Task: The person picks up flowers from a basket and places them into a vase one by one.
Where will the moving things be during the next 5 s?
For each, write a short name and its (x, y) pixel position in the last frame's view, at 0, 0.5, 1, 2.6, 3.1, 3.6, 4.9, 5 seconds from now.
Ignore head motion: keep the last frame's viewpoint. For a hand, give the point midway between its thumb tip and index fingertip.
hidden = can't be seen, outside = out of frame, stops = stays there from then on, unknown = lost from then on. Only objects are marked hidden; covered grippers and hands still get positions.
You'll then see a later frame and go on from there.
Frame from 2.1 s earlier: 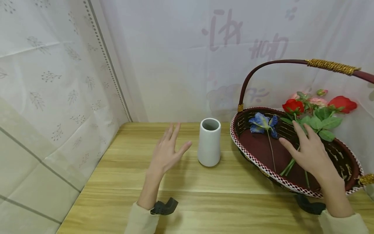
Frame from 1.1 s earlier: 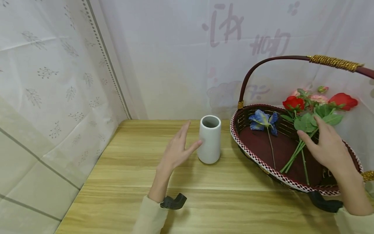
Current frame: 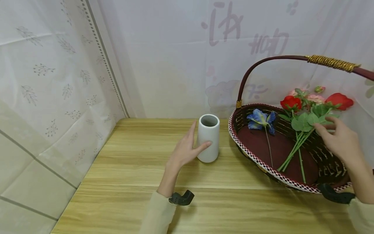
red rose with long leafy stem: (322, 115) (322, 115) (321, 116) (323, 114) (326, 109) (330, 100) (309, 95) (307, 95)
left hand: (199, 130) (202, 131) (204, 132) (206, 135) stops
right hand: (321, 120) (316, 125) (315, 128) (309, 130) (311, 125) (313, 117) (297, 114) (294, 115)

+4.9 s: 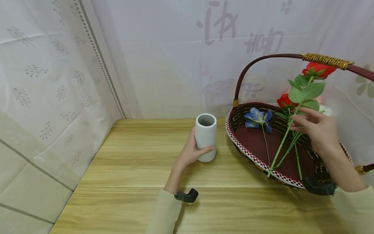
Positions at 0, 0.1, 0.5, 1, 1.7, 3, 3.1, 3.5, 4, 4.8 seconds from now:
red rose with long leafy stem: (304, 93) (302, 94) (295, 97) (287, 98) (265, 103) (238, 82) (236, 79) (236, 73) (229, 59) (214, 43)
right hand: (293, 112) (290, 113) (284, 116) (276, 119) (256, 126) (234, 109) (233, 107) (232, 100) (224, 88) (212, 73)

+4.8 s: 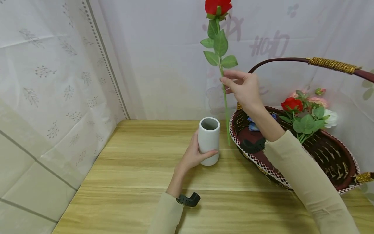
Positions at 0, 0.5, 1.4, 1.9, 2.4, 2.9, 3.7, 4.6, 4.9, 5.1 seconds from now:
red rose with long leafy stem: (220, 45) (212, 28) (191, 36) (185, 49) (181, 55) (176, 67) (176, 82) (180, 92) (183, 95) (184, 97)
right hand: (217, 76) (210, 61) (194, 66) (191, 77) (189, 82) (187, 92) (187, 106) (191, 114) (193, 117) (194, 118)

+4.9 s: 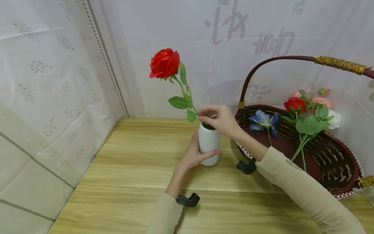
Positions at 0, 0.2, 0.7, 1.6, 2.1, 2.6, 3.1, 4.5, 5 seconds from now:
red rose with long leafy stem: (184, 93) (185, 95) (187, 98) (188, 101) stops
right hand: (194, 116) (195, 118) (196, 121) (197, 123) (199, 124) (207, 121) (218, 121) (253, 113) (262, 116)

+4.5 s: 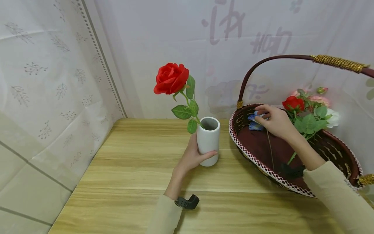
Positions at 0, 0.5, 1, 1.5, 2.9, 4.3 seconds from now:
blue iris with thin stem: (258, 122) (258, 122) (258, 122) (258, 122) (265, 126) (265, 122)
right hand: (251, 113) (260, 116) (267, 119) (273, 122) (268, 131) (264, 135)

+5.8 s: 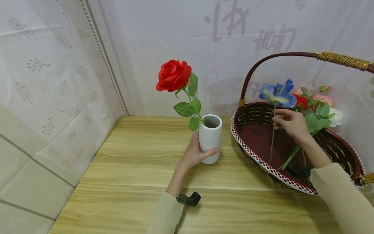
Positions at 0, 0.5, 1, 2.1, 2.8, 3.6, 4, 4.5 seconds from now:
blue iris with thin stem: (276, 101) (279, 95) (272, 96) (257, 90) (247, 80) (233, 68) (233, 54) (234, 45)
right hand: (270, 114) (274, 108) (267, 112) (254, 108) (243, 101) (229, 92) (226, 82) (224, 73)

